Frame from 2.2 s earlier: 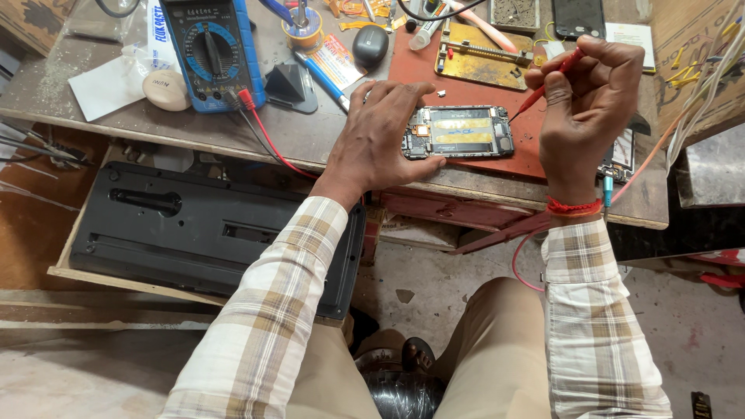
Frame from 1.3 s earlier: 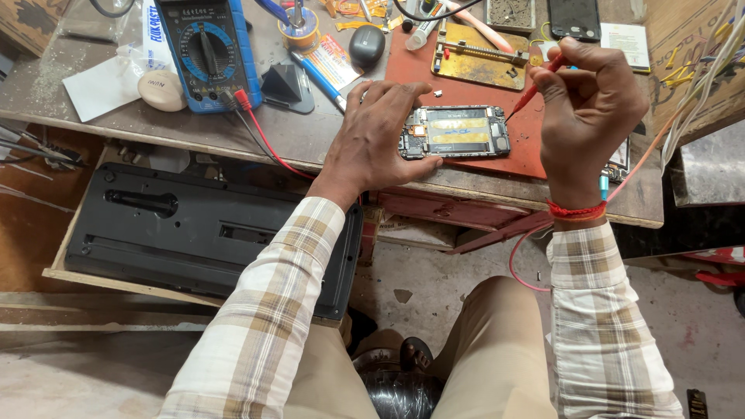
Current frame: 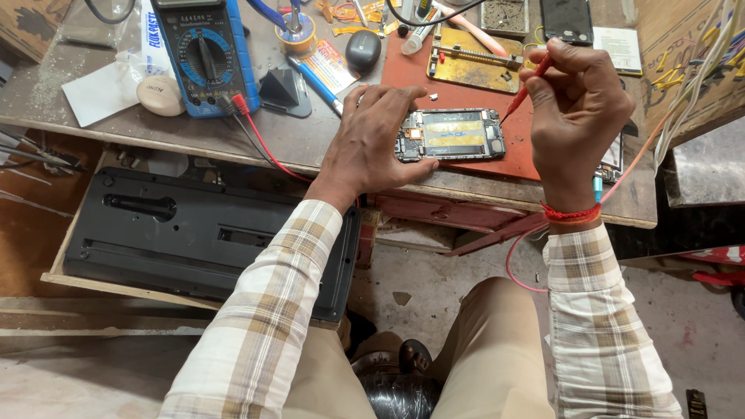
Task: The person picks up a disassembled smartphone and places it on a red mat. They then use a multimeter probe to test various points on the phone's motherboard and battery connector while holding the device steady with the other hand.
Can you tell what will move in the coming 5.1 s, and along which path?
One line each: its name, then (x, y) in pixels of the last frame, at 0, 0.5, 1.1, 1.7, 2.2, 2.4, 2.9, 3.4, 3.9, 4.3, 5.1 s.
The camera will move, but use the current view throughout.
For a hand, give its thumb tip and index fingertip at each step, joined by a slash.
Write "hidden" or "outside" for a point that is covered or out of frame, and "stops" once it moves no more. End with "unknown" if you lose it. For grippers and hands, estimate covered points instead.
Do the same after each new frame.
right hand: (529, 70)/(546, 50) (528, 72)/(547, 51) (522, 75)/(546, 48) (527, 75)/(550, 40) (536, 79)/(561, 49) (540, 76)/(571, 48) (538, 80)/(569, 52) (536, 80)/(572, 48) (530, 80)/(565, 60) (536, 83)/(562, 58) (532, 75)/(564, 60)

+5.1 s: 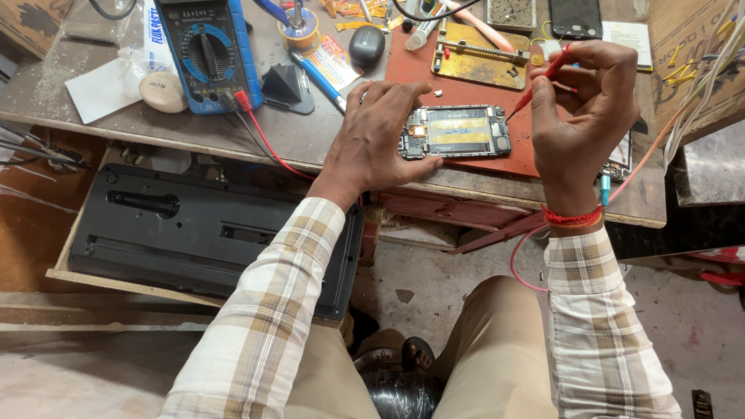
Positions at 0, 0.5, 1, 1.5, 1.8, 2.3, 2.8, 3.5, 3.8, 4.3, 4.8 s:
red precision screwdriver: (539, 84) (542, 83) (539, 85) (538, 82) (529, 96) (521, 104) (542, 106) (533, 72) (528, 76) (524, 83) (515, 84)
right hand: (538, 72)/(571, 56) (544, 68)/(573, 54) (538, 68)/(568, 53) (518, 87)/(524, 79) (508, 115)/(513, 98) (506, 113)/(509, 93) (525, 112)/(535, 100) (546, 38)/(569, 27) (542, 48)/(562, 43) (535, 54)/(559, 48) (505, 68)/(536, 57)

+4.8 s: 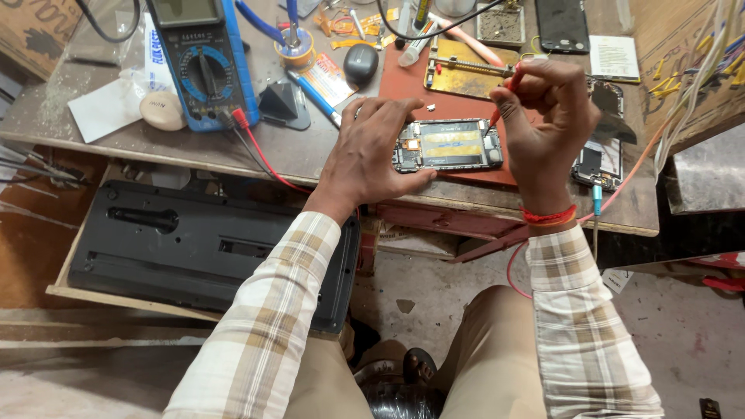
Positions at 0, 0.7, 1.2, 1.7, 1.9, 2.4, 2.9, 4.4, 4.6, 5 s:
right hand: (494, 83)/(524, 73) (498, 93)/(518, 73) (506, 92)/(525, 70) (507, 91)/(531, 75) (499, 100)/(520, 80) (508, 91)/(527, 73) (506, 94)/(529, 63) (510, 91)/(533, 58) (508, 94)/(529, 58) (513, 89)/(541, 66)

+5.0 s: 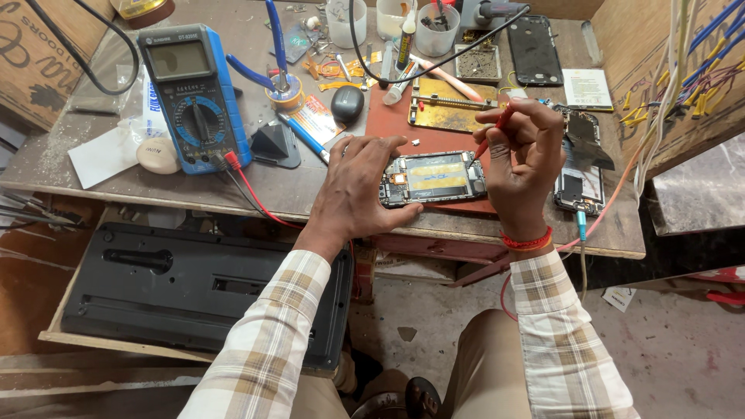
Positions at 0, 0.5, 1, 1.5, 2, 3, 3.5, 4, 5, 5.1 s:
right hand: (491, 125)/(514, 104) (487, 129)/(508, 107) (480, 130)/(507, 101) (478, 130)/(506, 98) (485, 128)/(511, 97) (478, 130)/(507, 96) (483, 130)/(507, 92) (481, 133)/(506, 96) stops

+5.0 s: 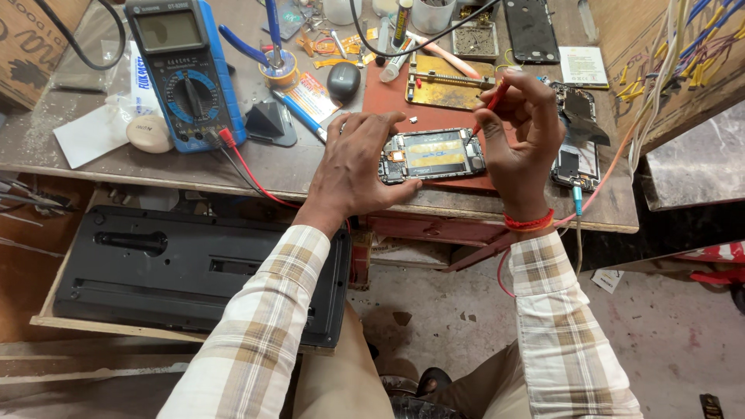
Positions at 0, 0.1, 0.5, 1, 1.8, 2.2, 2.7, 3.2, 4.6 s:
red precision screwdriver: (489, 108) (489, 108) (491, 105) (490, 103) (500, 101) (513, 97) (508, 94) (507, 94) (503, 149)
right hand: (478, 109)/(505, 80) (473, 108)/(506, 73) (474, 109)/(506, 72) (474, 107)/(507, 65) (488, 100)/(523, 65) (507, 90)/(546, 63) (498, 89)/(541, 61) (495, 90)/(535, 62) (479, 167)/(493, 147)

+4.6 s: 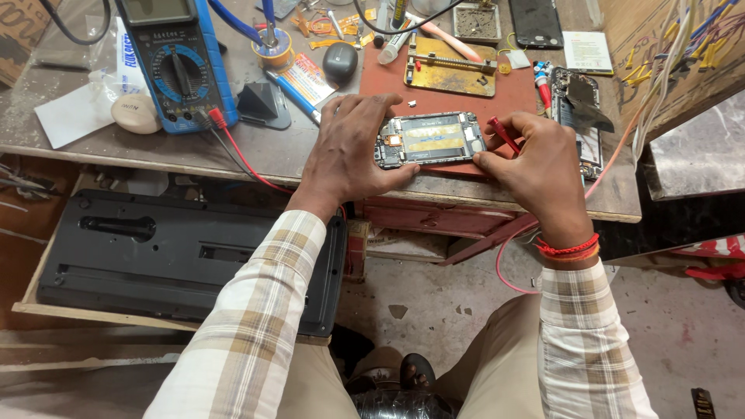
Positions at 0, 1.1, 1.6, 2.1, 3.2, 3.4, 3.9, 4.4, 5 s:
red precision screwdriver: (504, 135) (498, 129) (528, 125) (522, 143) (520, 137) (525, 131) (528, 92) (540, 88) (532, 89)
small black phone speaker module: (475, 140) (475, 138) (495, 132) (501, 136) (499, 133) (501, 132) stops
right hand: (478, 153)/(493, 133) (474, 139)/(485, 132) (501, 133)/(503, 125) (506, 149)/(521, 141) (513, 140)/(512, 124) (516, 135)/(519, 120) (531, 97)/(531, 96) (547, 70)/(561, 72) (537, 73)/(548, 75)

